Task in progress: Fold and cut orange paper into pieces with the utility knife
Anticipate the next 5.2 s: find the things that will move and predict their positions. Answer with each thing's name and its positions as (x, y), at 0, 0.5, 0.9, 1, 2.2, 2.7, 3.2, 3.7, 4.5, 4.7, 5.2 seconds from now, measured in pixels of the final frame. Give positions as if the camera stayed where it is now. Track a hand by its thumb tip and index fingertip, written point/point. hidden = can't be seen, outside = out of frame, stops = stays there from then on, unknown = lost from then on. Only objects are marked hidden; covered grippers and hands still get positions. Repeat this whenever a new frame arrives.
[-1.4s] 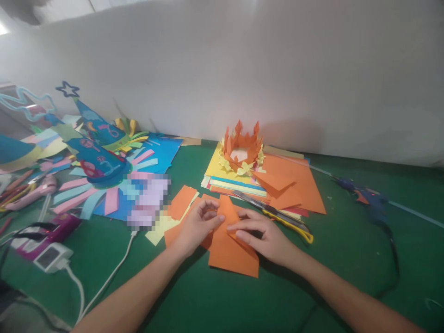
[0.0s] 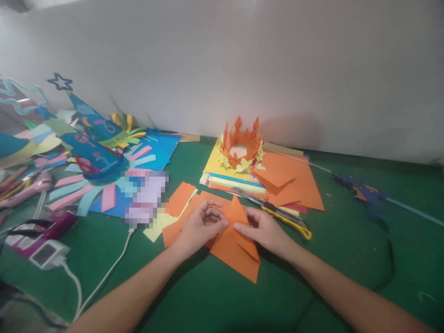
orange paper sheet: (237, 244) (241, 249) (241, 250) (242, 250) (243, 252) (243, 255) (241, 258) (242, 260) (242, 264) (240, 268) (240, 275)
left hand: (232, 221)/(220, 208) (235, 229)/(224, 214) (234, 232)/(225, 215) (234, 232)/(224, 217) (233, 236)/(237, 233) (236, 237)/(238, 236) (232, 238)/(240, 230) (233, 242)/(246, 231) (232, 244)/(243, 241) (228, 247)/(246, 232) (227, 253)/(249, 231)
right hand: (233, 225)/(231, 220) (236, 222)/(230, 218) (235, 223)/(229, 215) (236, 223)/(229, 216) (241, 212)/(253, 223) (239, 215)/(252, 223) (242, 209)/(247, 220) (239, 212)/(248, 223) (241, 211)/(249, 220) (239, 214)/(248, 223) (244, 203)/(244, 217)

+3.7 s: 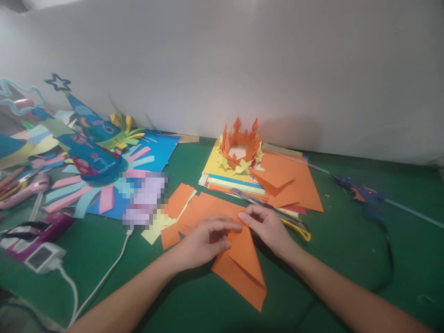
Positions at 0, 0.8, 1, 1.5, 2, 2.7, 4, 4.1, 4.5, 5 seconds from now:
orange paper sheet: (241, 263) (241, 267) (239, 271) (239, 278) (236, 242) (241, 250) (238, 262) (242, 270) (243, 269) (221, 226)
left hand: (231, 244)/(244, 234) (231, 246)/(242, 244) (227, 250)/(245, 234) (226, 256)/(248, 233) (227, 232)/(229, 207) (231, 240)/(234, 209) (235, 233)/(234, 211) (238, 239)/(239, 214) (239, 243)/(241, 212) (214, 206)/(204, 183)
right hand: (238, 214)/(247, 225) (239, 213)/(248, 221) (238, 216)/(246, 225) (243, 205)/(243, 219) (236, 219)/(241, 227) (236, 217)/(245, 231) (239, 215)/(245, 228) (238, 217)/(248, 229) stops

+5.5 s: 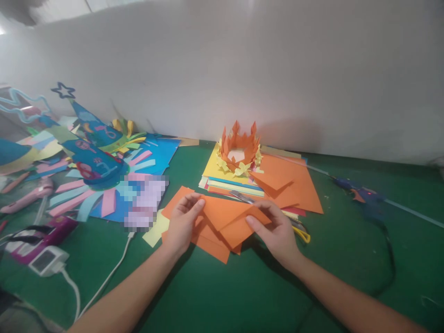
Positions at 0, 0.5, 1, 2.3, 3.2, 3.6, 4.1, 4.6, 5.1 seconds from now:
orange paper sheet: (230, 220) (243, 208) (220, 250) (218, 239) (222, 238) (222, 239) (221, 240) stops
left hand: (202, 201)/(198, 196) (212, 209)/(208, 208) (209, 212)/(218, 216) (216, 224)/(223, 232) (221, 236)/(230, 243) (218, 235)/(230, 241) (217, 234)/(228, 242) (220, 240)/(227, 244) (219, 236)/(228, 239)
right hand: (249, 216)/(253, 211) (241, 221)/(242, 206) (234, 246)/(226, 250) (228, 240)/(226, 231) (233, 232)/(228, 238) (233, 233)/(226, 238) (235, 244)/(224, 249) (232, 250)/(219, 249) (232, 247)/(222, 244)

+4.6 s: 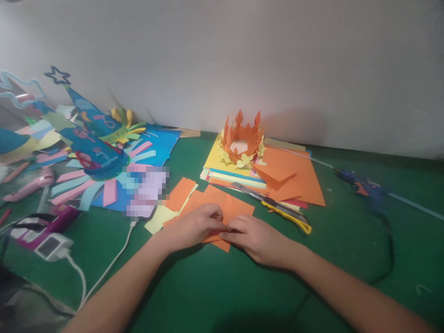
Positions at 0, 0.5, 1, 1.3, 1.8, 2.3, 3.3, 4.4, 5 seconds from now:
left hand: (221, 229)/(228, 234) (221, 226)/(230, 229) (214, 233)/(229, 230) (212, 232)/(228, 230) (211, 237)/(228, 230) (212, 230)/(227, 225) (213, 237)/(213, 241) (214, 238)/(227, 242) (216, 239)/(228, 245)
right hand: (234, 239)/(220, 238) (233, 237)/(223, 234) (233, 236)/(223, 234) (233, 235)/(224, 235) (233, 236)/(224, 236) (233, 236)/(224, 235) (234, 235)/(228, 236) (228, 232)/(231, 233) (242, 232)/(231, 238)

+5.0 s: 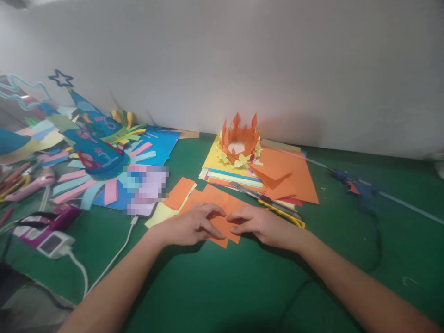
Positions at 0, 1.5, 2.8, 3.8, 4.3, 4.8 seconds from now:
orange paper sheet: (221, 225) (222, 226) (216, 228) (212, 227) stops
left hand: (214, 235)/(226, 241) (211, 233)/(224, 236) (208, 228)/(224, 229) (210, 220)/(225, 220) (214, 217)/(228, 217) (212, 220)/(227, 217)
right hand: (239, 229)/(228, 234) (241, 238)/(233, 238) (216, 250)/(203, 242) (214, 255)/(203, 241) (215, 253)/(202, 240) (216, 252)/(202, 244)

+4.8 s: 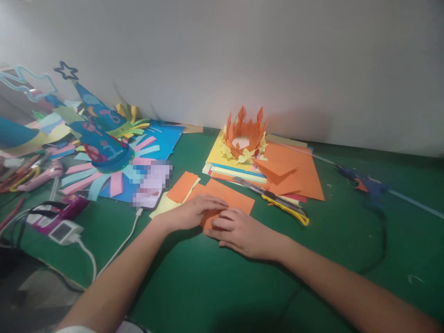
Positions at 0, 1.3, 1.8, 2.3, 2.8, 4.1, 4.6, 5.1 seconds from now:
orange paper sheet: (214, 219) (216, 221) (216, 220) (217, 220) (227, 218) (229, 218) (227, 221) (226, 221)
yellow utility knife: (282, 204) (282, 204) (282, 204) (282, 204) (282, 204) (264, 211) (265, 214) (267, 217)
left hand: (216, 214)/(231, 211) (215, 212)/(229, 210) (216, 217)/(230, 211) (214, 218)/(230, 213) (221, 230)/(227, 224) (216, 229)/(230, 222) (222, 213)/(231, 218) (219, 213)/(229, 217)
right hand: (220, 245)/(206, 236) (218, 254)/(206, 247) (218, 252)/(206, 242) (226, 242)/(221, 239) (263, 224)/(260, 229) (275, 214)/(253, 213) (271, 217)/(250, 216) (276, 219)/(256, 219)

